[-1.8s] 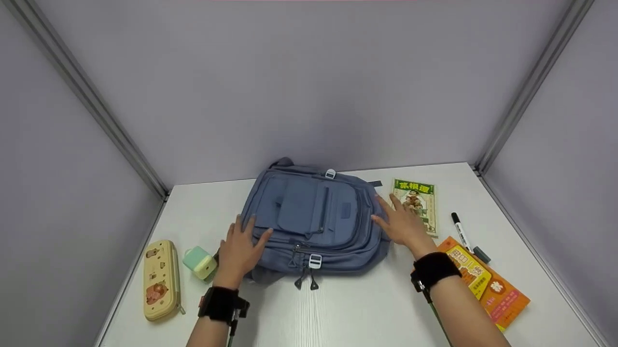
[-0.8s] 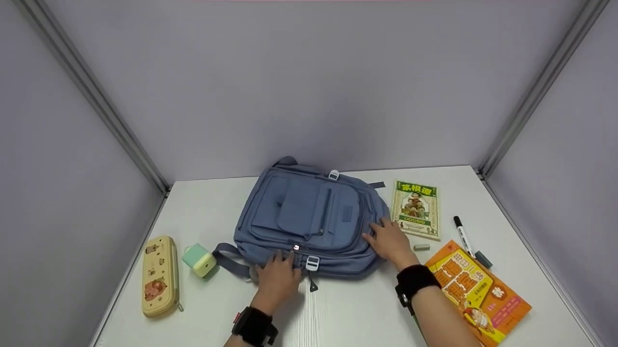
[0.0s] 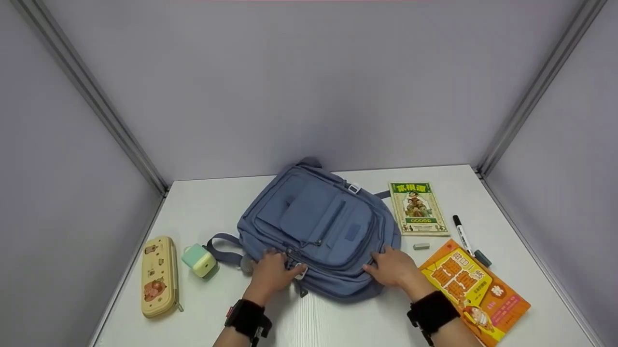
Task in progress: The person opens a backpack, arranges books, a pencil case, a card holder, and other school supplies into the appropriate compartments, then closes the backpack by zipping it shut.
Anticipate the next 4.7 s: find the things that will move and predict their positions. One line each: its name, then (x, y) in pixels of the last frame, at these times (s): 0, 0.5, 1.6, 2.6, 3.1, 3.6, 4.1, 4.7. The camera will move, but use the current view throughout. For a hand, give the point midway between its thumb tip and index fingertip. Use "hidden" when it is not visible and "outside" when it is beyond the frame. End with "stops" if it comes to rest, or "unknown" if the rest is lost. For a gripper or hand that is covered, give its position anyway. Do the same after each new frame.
left hand: (295, 265) (288, 258) (311, 277) (296, 258) (258, 238) (256, 231) (259, 234) (260, 246)
right hand: (368, 261) (362, 282) (360, 258) (342, 253) (336, 252) stops

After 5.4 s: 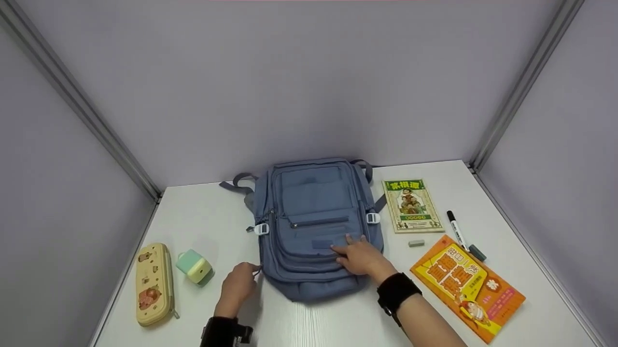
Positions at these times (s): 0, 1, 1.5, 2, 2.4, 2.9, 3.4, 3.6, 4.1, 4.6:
left hand: (253, 275) (276, 298) (292, 297) (294, 288) (290, 289) (286, 274) (286, 271) (285, 271) (288, 271) (317, 271)
right hand: (333, 254) (332, 254) (333, 254) (302, 287) (298, 294) (299, 292) (323, 288) (337, 287) (355, 278) (344, 279)

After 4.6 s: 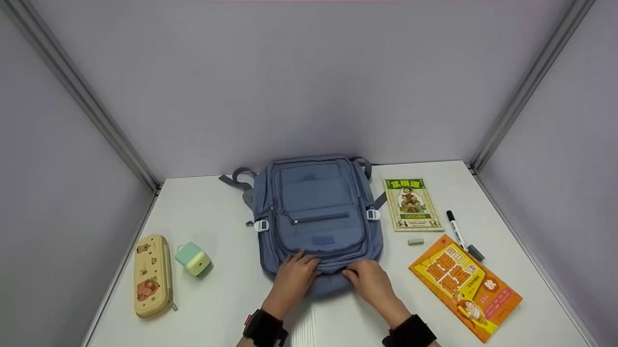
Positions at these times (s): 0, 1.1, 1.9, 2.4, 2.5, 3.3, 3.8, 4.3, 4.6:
left hand: (317, 267) (307, 264) (293, 250) (296, 251) (296, 251) (303, 250) (301, 248) (295, 240) (290, 234)
right hand: (344, 275) (386, 256) (381, 227) (379, 219) (379, 218) (319, 248) (327, 239) (333, 225) (335, 213)

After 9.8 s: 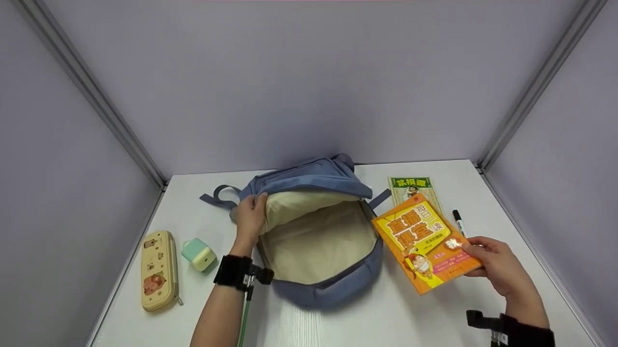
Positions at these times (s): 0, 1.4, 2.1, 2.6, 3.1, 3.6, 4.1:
orange book: (426, 242) (351, 239) (338, 232) (333, 233) (328, 229) (318, 222) (318, 222)
green and cream book: (413, 191) (413, 191) (413, 191) (413, 191) (413, 191) (413, 191) (419, 204)
right hand: (459, 243) (385, 237) (368, 228) (361, 223) (357, 229) (355, 218) (397, 218)

